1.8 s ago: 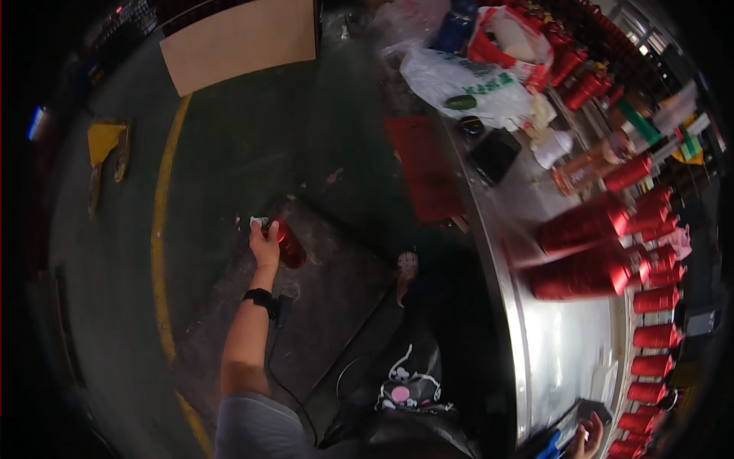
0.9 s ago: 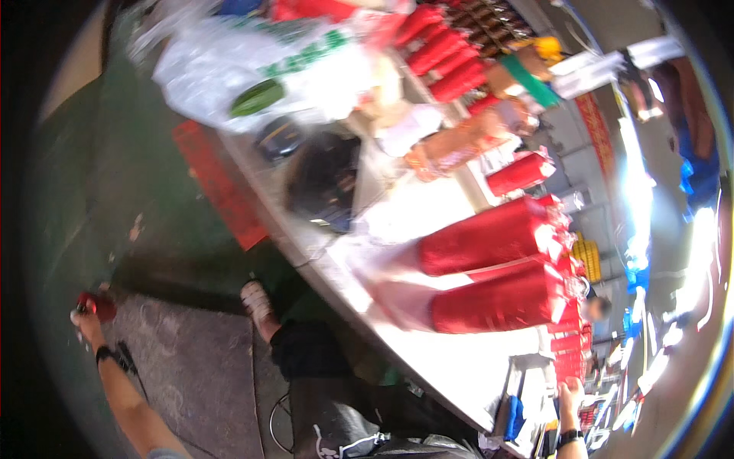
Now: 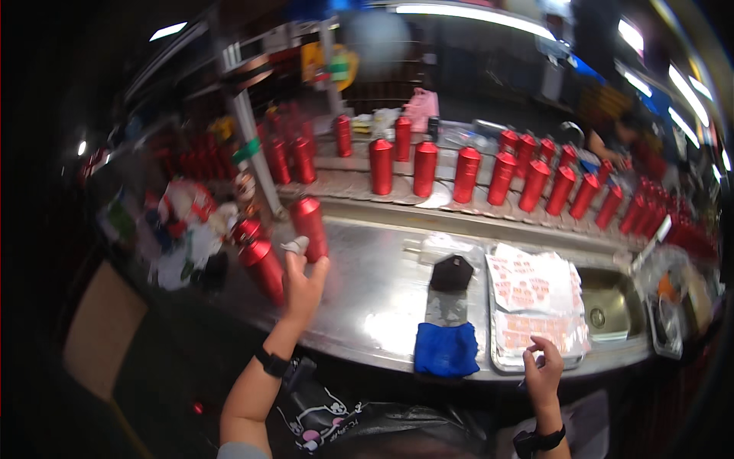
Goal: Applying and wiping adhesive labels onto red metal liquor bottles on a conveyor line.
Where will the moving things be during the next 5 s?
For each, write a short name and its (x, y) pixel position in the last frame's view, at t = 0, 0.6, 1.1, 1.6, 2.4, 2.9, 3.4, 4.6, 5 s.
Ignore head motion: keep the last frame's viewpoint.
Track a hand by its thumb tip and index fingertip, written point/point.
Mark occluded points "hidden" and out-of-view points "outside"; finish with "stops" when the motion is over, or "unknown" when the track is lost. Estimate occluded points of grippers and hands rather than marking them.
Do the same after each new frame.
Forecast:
red metal bottle: (309, 227) (290, 236) (367, 276) (441, 328) (436, 316) stops
red metal bottle: hidden hidden (291, 167) (291, 167) (291, 167) (291, 167) (378, 157) (337, 204) (296, 235)
red metal bottle: hidden (335, 155) (335, 155) (335, 155) (335, 155) (335, 155) (428, 147) (440, 156) (344, 195)
dark blue scraper card: hidden hidden hidden hidden hidden hidden (437, 163) (463, 170) (365, 199)
left hand: (320, 263)/(299, 243) (306, 210)/(277, 203) (364, 220)/(349, 204) (461, 267)/(443, 257) (432, 244)/(413, 240) (374, 165)/(360, 166) (400, 139)/(390, 138) (339, 158)/(335, 159) (295, 188)/(285, 193)
right hand: (528, 353)/(534, 339) (533, 296)/(534, 287) (430, 304)/(433, 263) (457, 331)/(472, 280) (477, 281)/(477, 250) (425, 163)/(441, 143) (425, 152)/(441, 141) (440, 159)/(451, 140) (340, 197)/(347, 176)

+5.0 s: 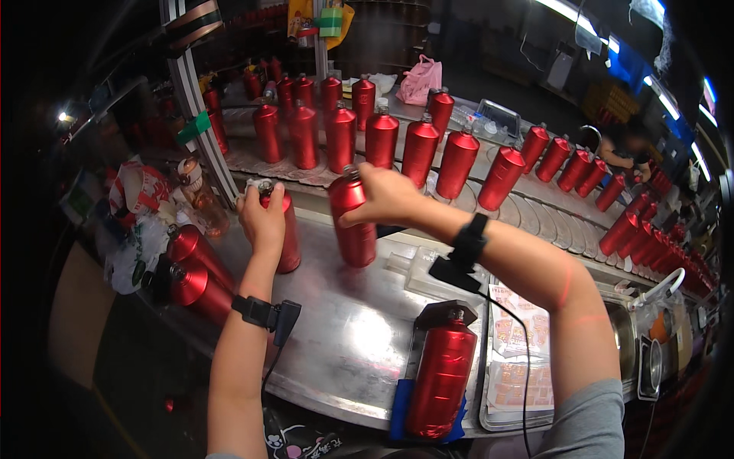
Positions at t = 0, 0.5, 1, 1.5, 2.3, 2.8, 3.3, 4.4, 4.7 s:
red metal bottle: (282, 229) (263, 223) stops
red metal bottle: (353, 220) (330, 224) (357, 220) (350, 222) (322, 227) (308, 217) (313, 217) (338, 213) (335, 218)
red metal bottle: hidden (407, 145) (483, 167) (508, 182) (426, 181) (364, 151) (456, 159) hidden hidden
red metal bottle: hidden hidden hidden (299, 122) (299, 122) (299, 122) (388, 146) hidden hidden
dark blue scraper card: (388, 229) (400, 220) (491, 169) (518, 191) (456, 198) (376, 162) (439, 170) (499, 180) (476, 171)
left hand: (277, 186)/(262, 189) (294, 186)/(270, 163) (360, 183)/(344, 180) (353, 186)/(338, 183) (328, 185)/(311, 185) (311, 183)/(295, 186) (316, 183)/(300, 185) (335, 178)/(320, 179) (330, 181)/(319, 179)
right hand: (346, 221)/(365, 181) (352, 220)/(353, 165) (481, 148)/(504, 142) (507, 164)/(532, 163) (421, 171)/(448, 147) (355, 144)/(382, 124) (408, 149)/(435, 123) (486, 154)/(513, 146) (462, 139)/(493, 123)

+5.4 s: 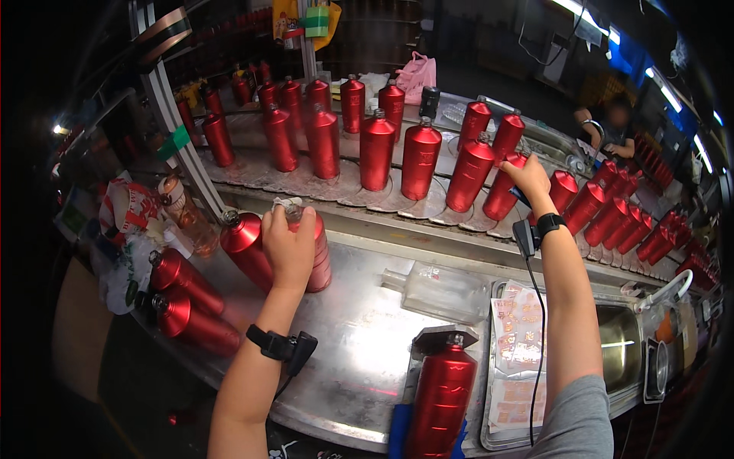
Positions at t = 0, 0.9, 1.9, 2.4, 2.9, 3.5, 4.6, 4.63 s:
red metal bottle: (314, 252) (336, 239) (337, 245) (329, 243) (323, 248) (321, 283) (341, 263) (340, 262)
red metal bottle: hidden (368, 127) (368, 127) (496, 164) (523, 184) (379, 220) (353, 233) (353, 233)
red metal bottle: hidden hidden (392, 123) (392, 123) (392, 123) (392, 123) (499, 166) (498, 165)
dark blue scraper card: (520, 195) (533, 189) (510, 176) (498, 170) (537, 195) (435, 242) (506, 171) (506, 171)
left hand: (310, 209)/(294, 210) (326, 196)/(318, 190) (324, 198)/(313, 193) (320, 199)/(308, 195) (316, 205)/(299, 204) (313, 237)/(298, 230) (333, 230)/(322, 219) (334, 229)/(323, 219)
right hand: (503, 163)/(530, 161) (530, 161)/(555, 161) (498, 139)/(524, 122) (488, 143)/(518, 143) (526, 164)/(550, 165) (374, 224)/(405, 181) (485, 144)/(513, 141) (487, 145)/(515, 142)

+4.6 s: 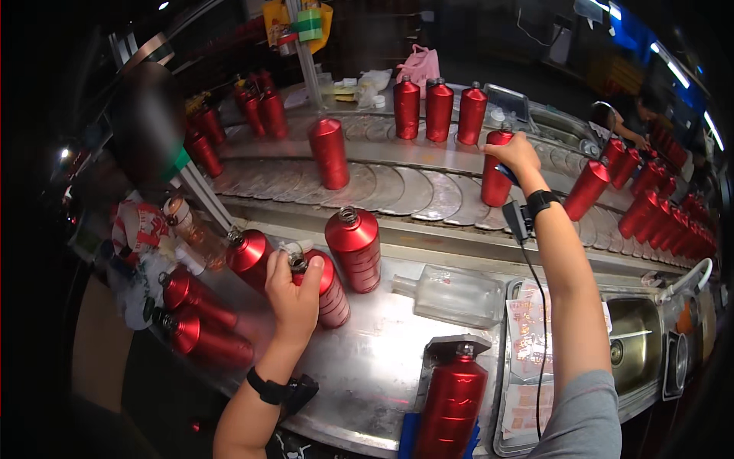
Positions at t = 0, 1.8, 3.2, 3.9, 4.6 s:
red metal bottle: (326, 290) (279, 304) stops
red metal bottle: (497, 169) (319, 307) (326, 281) stops
dark blue scraper card: (507, 173) (375, 389) (634, 385) (606, 355) (624, 334)
left hand: (317, 258)/(307, 247) (234, 378)/(201, 343) (493, 432)/(483, 404) (485, 430)/(474, 401) (487, 425)/(475, 395)
right hand: (484, 148)/(515, 140) (294, 379)/(298, 307) (626, 363)/(623, 368) (604, 336)/(615, 328) (623, 312)/(625, 312)

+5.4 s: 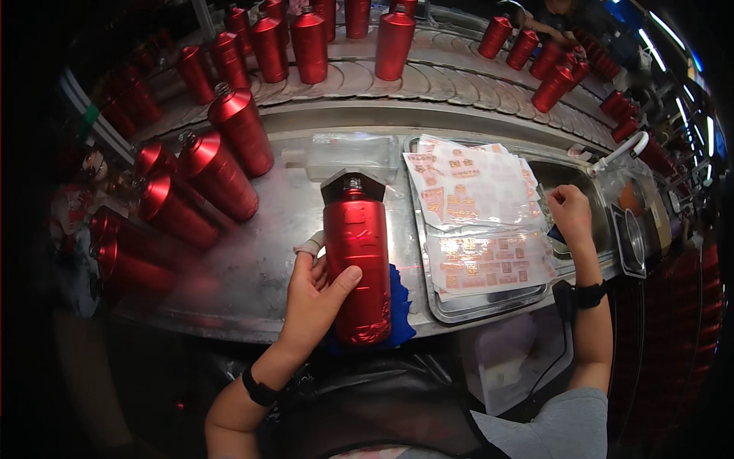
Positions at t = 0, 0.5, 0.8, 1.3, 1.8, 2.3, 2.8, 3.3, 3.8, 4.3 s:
red metal bottle: (357, 266) (330, 276) (319, 267) (320, 247) (329, 244) (322, 241) (311, 246) (310, 252) (314, 245) (317, 242)
clear label with gold print: (550, 224) (329, 277) (321, 246) (323, 230) (331, 228) (325, 225) (313, 230) (313, 232) (317, 226) (322, 224)
dark blue scraper card: (557, 234) (403, 305) hidden hidden hidden hidden hidden hidden hidden hidden
left hand: (355, 269)/(330, 232) (305, 267)/(301, 235) (310, 251)/(301, 218) (310, 239)/(302, 210) (319, 232)/(309, 204) (310, 231)/(303, 202) (311, 249)/(294, 208) (311, 252)/(293, 210) (315, 243)/(301, 207) (307, 219)/(303, 194)
right hand: (550, 198)/(554, 198) (352, 259)/(355, 247) (333, 225)/(333, 213) (343, 208)/(353, 198) (343, 241)/(363, 208) (334, 235)/(357, 205) (316, 211)/(341, 188) (311, 204)/(338, 191) (322, 216)/(344, 187) (328, 203)/(345, 183)

